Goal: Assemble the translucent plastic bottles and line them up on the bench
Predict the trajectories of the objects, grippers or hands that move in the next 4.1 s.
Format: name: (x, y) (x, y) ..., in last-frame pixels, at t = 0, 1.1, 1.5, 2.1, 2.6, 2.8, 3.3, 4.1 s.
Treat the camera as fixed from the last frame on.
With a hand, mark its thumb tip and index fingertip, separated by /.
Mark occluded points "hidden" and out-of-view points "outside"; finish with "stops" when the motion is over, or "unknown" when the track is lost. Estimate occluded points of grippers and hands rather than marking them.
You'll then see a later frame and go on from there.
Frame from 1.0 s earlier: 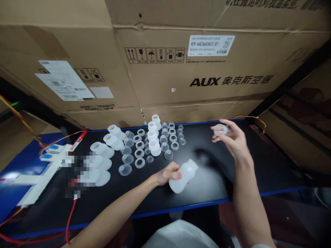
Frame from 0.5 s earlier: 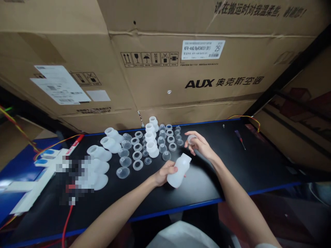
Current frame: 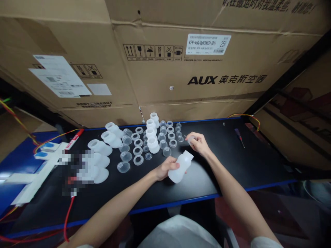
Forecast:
translucent plastic bottle: (180, 167) (181, 167) (182, 167) (184, 170) (183, 167) (182, 167) (155, 159) (153, 156)
clear screw collar ring: (191, 140) (185, 141) (184, 143) (187, 145) (187, 146) (189, 144) (177, 150) (177, 150)
clear silicone nipple: (190, 140) (186, 141) (187, 141) hidden hidden hidden (187, 139) (183, 141)
left hand: (179, 165)/(185, 172) (181, 165)/(186, 173) (181, 165)/(186, 172) (182, 165)/(186, 173) (182, 164)/(186, 172) (183, 165)/(186, 172) (161, 165)/(159, 156) (157, 160)/(150, 158)
right hand: (190, 141)/(186, 141) (182, 138)/(183, 140) (182, 140)/(181, 141) (186, 143)/(183, 145) (188, 145)/(182, 146) (190, 143)/(184, 144) (186, 139)/(182, 138) (182, 151)/(175, 144)

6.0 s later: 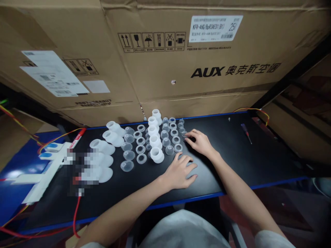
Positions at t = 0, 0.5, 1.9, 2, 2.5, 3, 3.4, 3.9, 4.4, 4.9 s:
translucent plastic bottle: (157, 155) (157, 155) (157, 155) (153, 153) (144, 174) stops
clear screw collar ring: (178, 148) (178, 148) (178, 148) (179, 147) (188, 154) (177, 146) (176, 145) (177, 145) (185, 153) (187, 160)
clear silicone nipple: (185, 138) (184, 136) (187, 138) (187, 138) (187, 138) (192, 139) (192, 142) (188, 147) (185, 154) (184, 161)
left hand: (196, 175)/(197, 167) (198, 185)/(197, 167) (184, 159)/(190, 151) (180, 153)/(184, 146) (186, 158)/(189, 156) (179, 153)/(177, 146) (176, 150)/(172, 138) (178, 152)/(175, 139) (185, 160)/(185, 148) (189, 165)/(188, 155)
right hand: (186, 138)/(184, 137) (186, 138)/(184, 133) (194, 134)/(194, 124) (196, 135)/(193, 125) (189, 137)/(187, 136) (191, 135)/(191, 135) (195, 137)/(186, 139) (188, 146)/(186, 144) (183, 155)/(186, 149) (180, 161)/(179, 154)

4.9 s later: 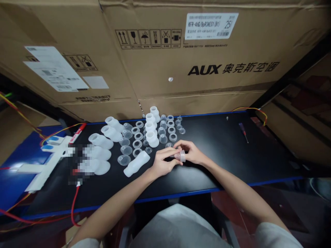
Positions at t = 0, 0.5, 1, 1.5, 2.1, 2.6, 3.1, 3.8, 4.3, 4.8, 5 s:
translucent plastic bottle: (137, 164) (137, 164) (137, 164) (137, 164) (172, 149) (170, 157) (170, 155) (171, 157) (172, 160) (175, 162) (172, 155)
clear screw collar ring: (182, 156) (180, 150) (188, 136) (188, 137) (188, 136) (177, 147) (177, 147) (179, 152) (181, 156) (184, 159) (178, 150)
clear silicone nipple: (177, 156) (176, 152) (187, 135) (188, 133) (186, 135) (180, 145) (181, 145) (182, 150) (183, 155) (187, 158) (182, 147)
clear dome cap: (169, 145) (169, 145) (169, 145) (169, 145) (169, 145) (169, 145) (169, 145) (169, 145) (169, 145) (173, 147) (182, 139)
left hand: (183, 161)/(182, 151) (180, 155)/(181, 146) (131, 173)/(123, 163) (130, 169)/(129, 164) (179, 150)/(176, 142) (177, 153)/(172, 150) (177, 155)/(171, 149) (181, 159)/(177, 153) (183, 163)/(182, 164) (184, 165)/(182, 165) (179, 156)/(177, 155)
right hand: (174, 157)/(174, 150) (183, 151)/(174, 140) (185, 139)/(185, 129) (185, 137)/(184, 131) (188, 137)/(184, 133) (181, 150)/(176, 142) (185, 149)/(181, 138) (183, 156)/(177, 146) (181, 151)/(177, 145) (174, 152)/(171, 146) (184, 137)/(184, 134)

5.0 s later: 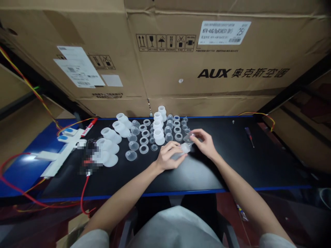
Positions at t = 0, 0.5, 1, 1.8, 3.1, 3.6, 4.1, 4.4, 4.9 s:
translucent plastic bottle: (178, 153) (175, 151) (183, 152) (205, 126) (208, 120) stops
clear screw collar ring: (185, 148) (183, 145) (187, 144) (208, 122) (211, 115) stops
clear screw collar ring: (178, 137) (178, 137) (178, 137) (178, 137) (184, 146) (180, 143) (182, 149) stops
clear silicone nipple: (189, 145) (188, 143) (189, 140) (210, 119) (214, 111) stops
clear silicone nipple: (187, 131) (187, 131) (187, 131) (187, 131) (187, 135) (185, 142) (183, 147) (180, 148) (179, 146)
clear dome cap: (189, 138) (188, 142) (190, 139) (210, 119) (214, 111) stops
left hand: (185, 154)/(183, 153) (184, 152)/(178, 148) (186, 150)/(182, 144) (184, 153)/(186, 146) (186, 150)/(185, 143) (183, 147)/(180, 140) (182, 153)/(183, 144) (182, 152)/(183, 143) (183, 151)/(180, 139)
right hand: (191, 136)/(190, 134) (189, 145)/(189, 139) (192, 138)/(190, 133) (202, 128)/(216, 114) (189, 138)/(186, 137) (186, 145)/(181, 136) (184, 154)/(182, 132) (183, 156)/(181, 133) (183, 153)/(180, 133)

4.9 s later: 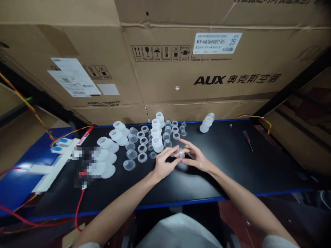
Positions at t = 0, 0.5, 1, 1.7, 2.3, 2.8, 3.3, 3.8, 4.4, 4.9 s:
translucent plastic bottle: (157, 144) (157, 144) (157, 143) (180, 155) (177, 161) (176, 159) (177, 161) (176, 161) (174, 156) (176, 159)
clear screw collar ring: (182, 154) (183, 151) (191, 141) (184, 149) (183, 152) (182, 150) (183, 154) (182, 154) (183, 153) (186, 156)
clear silicone nipple: (177, 154) (177, 151) (190, 135) (186, 147) (186, 150) (185, 146) (186, 151) (185, 151) (187, 152) (190, 155)
left hand: (182, 158)/(179, 146) (177, 155)/(173, 145) (162, 140)/(155, 133) (186, 162)/(181, 150) (177, 155)/(182, 157) (176, 152)/(183, 153) (181, 158)/(185, 153) (182, 156)/(184, 152) (185, 164)/(180, 148) (187, 170)/(182, 152)
right hand: (182, 161)/(178, 140) (183, 156)/(181, 146) (194, 140)/(189, 135) (187, 155)/(184, 145) (186, 157)/(180, 147) (188, 154)/(187, 143) (185, 157)/(184, 142) (185, 152)/(184, 149) (185, 149)/(193, 156) (182, 159)/(184, 155)

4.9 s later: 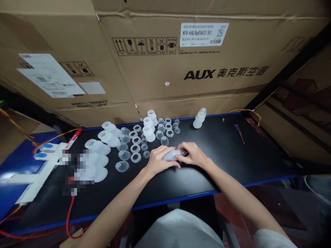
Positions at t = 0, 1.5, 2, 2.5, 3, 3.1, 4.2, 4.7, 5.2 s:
translucent plastic bottle: (169, 156) (165, 149) (166, 155) (168, 154) (173, 148) (173, 149) (172, 151) (199, 132) (207, 125)
clear screw collar ring: (178, 154) (172, 146) (174, 152) (175, 149) (180, 141) (180, 142) (179, 141) (201, 127) (210, 121)
clear silicone nipple: (183, 152) (177, 143) (179, 150) (179, 146) (184, 136) (184, 137) (183, 135) (202, 123) (212, 117)
clear dome cap: (164, 141) (181, 137) (179, 147) (179, 145) (187, 135) (187, 136) (184, 135) (203, 123) (213, 117)
left hand: (181, 167)/(175, 149) (175, 153)/(168, 143) (177, 161)/(172, 150) (180, 158)/(173, 149) (178, 155)/(173, 142) (178, 155)/(173, 145) (178, 156)/(172, 144) (177, 156)/(174, 143) (177, 156)/(176, 146)
right hand: (175, 156)/(177, 152) (183, 137)/(182, 132) (178, 154)/(176, 146) (172, 151)/(174, 144) (185, 138)/(185, 130) (185, 138)/(184, 131) (180, 143)/(177, 139) (196, 128)/(200, 125) (198, 126)/(210, 120)

